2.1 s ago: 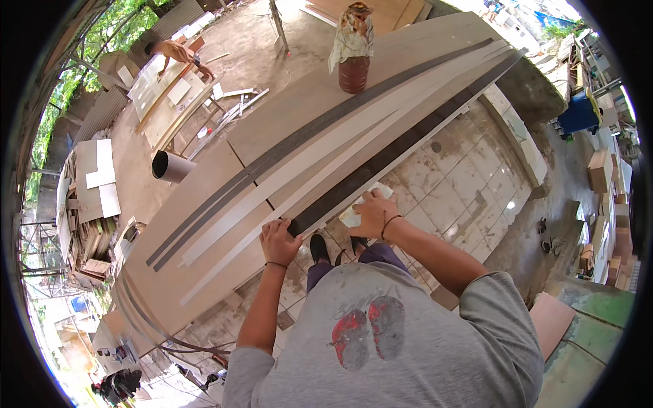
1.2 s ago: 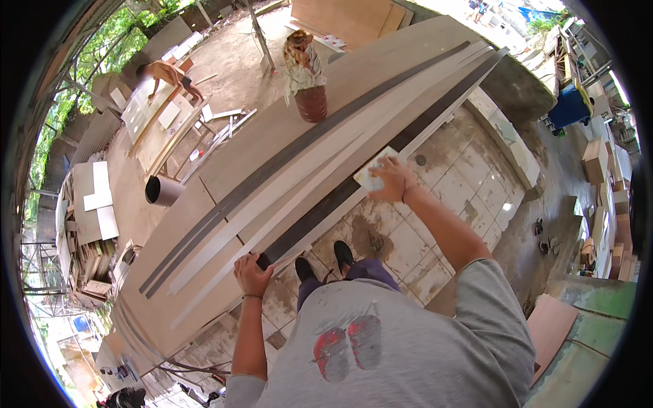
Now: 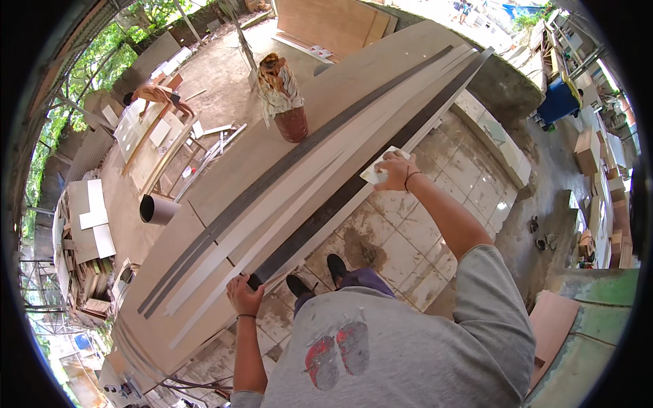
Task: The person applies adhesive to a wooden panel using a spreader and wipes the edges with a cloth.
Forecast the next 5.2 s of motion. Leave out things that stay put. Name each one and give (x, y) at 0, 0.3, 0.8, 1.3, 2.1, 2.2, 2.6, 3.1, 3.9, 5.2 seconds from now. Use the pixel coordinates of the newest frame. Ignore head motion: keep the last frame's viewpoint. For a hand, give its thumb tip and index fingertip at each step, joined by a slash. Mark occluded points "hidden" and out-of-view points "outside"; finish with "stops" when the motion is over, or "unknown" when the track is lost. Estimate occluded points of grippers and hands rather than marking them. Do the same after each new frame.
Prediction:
white glue-stained spreader: (383, 166) (404, 186) (383, 200) (421, 164) (496, 235) (516, 290) hidden hidden (74, 329) (187, 309)
long dark laminate strip: (352, 187) (349, 188) (339, 213) (328, 264) outside outside outside (84, 314) (133, 392) (186, 375)
left hand: (261, 288)/(248, 278) (265, 290)/(252, 278) (263, 310)/(251, 294) (257, 336)/(245, 322) (273, 383)/(261, 377) (275, 384)/(262, 378) (276, 381)/(263, 378) (280, 386)/(268, 387) (312, 404)/outside outside
right hand: (376, 191)/(378, 173) (410, 175)/(396, 175) (415, 189)/(380, 182) (457, 168)/(422, 146) (556, 303)/(533, 164) (564, 369)/(574, 193) unknown

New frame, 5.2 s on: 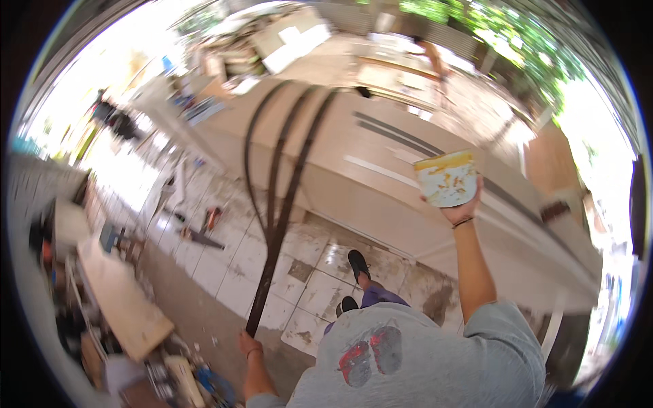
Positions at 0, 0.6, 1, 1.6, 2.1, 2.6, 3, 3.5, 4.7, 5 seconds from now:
white glue-stained spreader: (447, 178) (521, 310) (520, 350) (545, 334) (562, 303) (566, 284) (566, 285) (568, 293) (578, 294) (574, 292)
long dark laminate strip: (296, 178) (321, 164) stops
long dark laminate strip: (490, 191) (490, 191) (490, 191) (498, 218) (506, 224) (523, 241) (524, 255) (528, 267) (561, 282) (557, 278)
left hand: (252, 339)/(244, 331) (333, 267)/(326, 251) (479, 243)/(480, 228) (499, 215)/(502, 203) (511, 221)/(512, 212) (529, 246)/(527, 237) (528, 260)/(528, 252) (527, 272)/(530, 264) (500, 249)/(492, 240) (484, 236)/(490, 224)
right hand: (482, 176)/(451, 160) (539, 325)/(532, 297) (532, 364)/(529, 340) (553, 351)/(551, 327) (571, 316)/(565, 297) (578, 288)/(569, 276) (578, 289)/(569, 278) (578, 297)/(570, 286) (584, 305)/(582, 288) (580, 301)/(577, 286)

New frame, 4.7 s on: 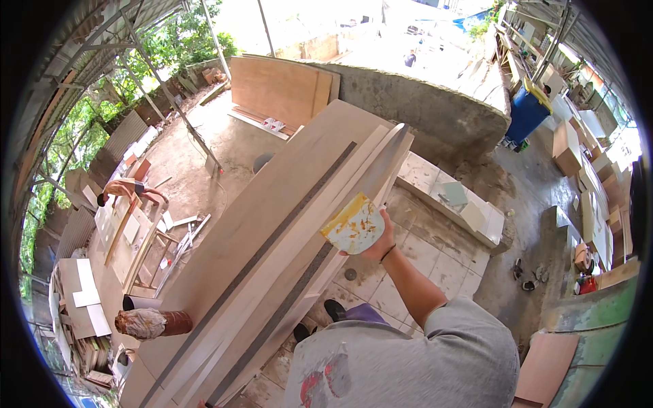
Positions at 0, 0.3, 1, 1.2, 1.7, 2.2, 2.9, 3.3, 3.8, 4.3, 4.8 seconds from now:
white glue-stained spreader: (353, 225) (350, 221) (358, 225) (351, 226) (349, 235) (398, 239) (329, 277) (300, 307) (291, 329) stops
long dark laminate strip: (301, 286) (300, 277) (319, 265) (335, 254) (283, 303) stops
brown glue bottle with crusted wrapping: (153, 324) (153, 324) (153, 324) (153, 324) (153, 324) (151, 332) (146, 339) (222, 359) (222, 358) (225, 359) (225, 362)
left hand: (210, 399)/(202, 398) (204, 391)/(194, 381) (214, 373)/(205, 366) (218, 352)/(207, 343) (188, 357)/(168, 360) (173, 326)/(146, 343) (167, 334)/(144, 316) (247, 367)/(241, 332) (235, 372)/(231, 343) (231, 375)/(224, 349) (233, 376)/(226, 351)
right hand: (384, 207)/(350, 207) (376, 206)/(347, 206) (380, 211)/(353, 212) (372, 209)/(345, 212) (385, 223)/(350, 220) (430, 234)/(404, 221) (366, 247)/(317, 255) (325, 277)/(287, 295) (292, 309)/(277, 328) (289, 313)/(276, 336) (288, 313)/(274, 335)

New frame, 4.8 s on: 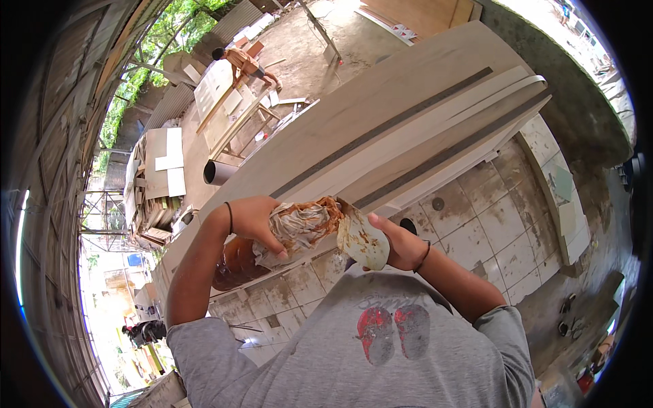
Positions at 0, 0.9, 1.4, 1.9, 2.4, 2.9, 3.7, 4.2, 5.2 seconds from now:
white glue-stained spreader: (362, 236) (357, 209) (425, 182) (533, 223) (559, 206) (576, 169) (555, 135) (524, 133) (535, 131)
long dark laminate strip: (369, 199) (369, 199) (369, 199) (369, 199) (369, 199) (369, 199) (462, 154) (475, 147) (482, 143)
brown glue bottle with crusted wrapping: (278, 240) (268, 237) (248, 197) (241, 168) (230, 177) (246, 166) stops
left hand: (282, 258)/(288, 229) (285, 245)/(294, 214) (267, 205)/(264, 176) (249, 165)/(228, 156) (239, 175)/(217, 189) (476, 154)/(472, 130) (485, 151)/(488, 139) (497, 143)/(496, 131) (502, 141)/(500, 132)
right hand: (370, 211)/(344, 229) (394, 214)/(348, 203) (503, 193)/(430, 142) (565, 266)/(554, 202) (583, 245)/(574, 189) (600, 191)/(581, 154) (574, 140)/(550, 126) (518, 154)/(520, 129) (528, 153)/(530, 130)

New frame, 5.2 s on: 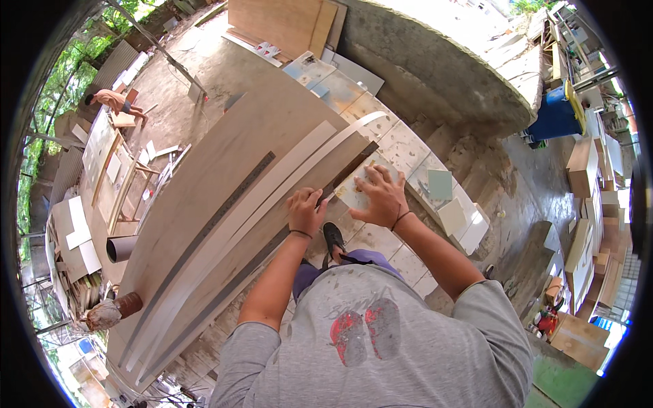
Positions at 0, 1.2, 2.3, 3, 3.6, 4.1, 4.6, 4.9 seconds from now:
white glue-stained spreader: (363, 182) (374, 164) (424, 185) (338, 196) (338, 194) (342, 192) (322, 220) (316, 215)
long dark laminate strip: (269, 248) (272, 245) (262, 250) (261, 254) (263, 255) (265, 251) (257, 258) (255, 262)
left hand: (324, 201)/(320, 192) (324, 202)/(320, 193) (321, 203)/(316, 190) (306, 221)/(299, 210) (308, 219)/(303, 209) (309, 217)/(305, 208) (289, 237)/(280, 222) (283, 244)/(277, 233)
right hand: (352, 213)/(358, 180) (366, 192)/(366, 163) (447, 185)/(420, 174) (328, 226)/(330, 199) (327, 224)/(330, 196) (331, 221)/(335, 195) (314, 249)/(317, 220) (306, 245)/(308, 217)

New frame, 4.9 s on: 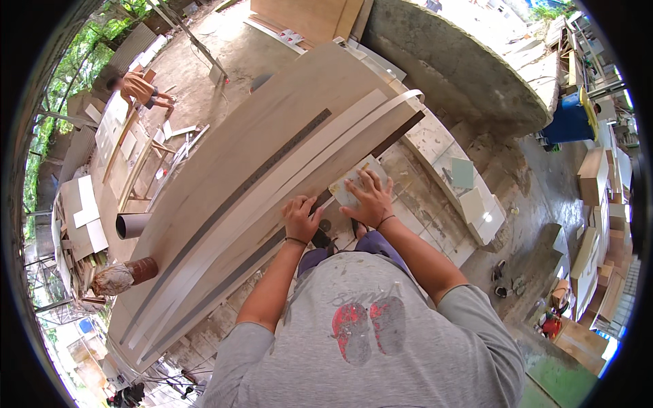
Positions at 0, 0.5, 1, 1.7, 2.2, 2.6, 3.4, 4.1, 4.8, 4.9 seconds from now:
white glue-stained spreader: (356, 183) (360, 179) (364, 177) (370, 174) (361, 188) (342, 199) (342, 199) (323, 218) (317, 223) (315, 218)
long dark laminate strip: (278, 238) (279, 237) (282, 235) (280, 234) (263, 250) (263, 251) (267, 248) (251, 258) (246, 266) (246, 265)
left hand: (320, 210)/(315, 199) (324, 207)/(320, 198) (325, 206)/(321, 197) (327, 205)/(321, 193) (304, 224)/(296, 215) (305, 223)/(300, 215) (307, 222)/(302, 215) (289, 237)/(278, 225) (280, 244)/(274, 237) (281, 243)/(275, 237)
right hand: (344, 212)/(348, 184) (348, 208)/(351, 183) (352, 205)/(356, 181) (374, 191)/(375, 179) (367, 201)/(361, 186) (328, 228)/(333, 202) (330, 227)/(335, 202) (315, 247)/(317, 220) (306, 250)/(310, 224) (304, 246)/(308, 220)

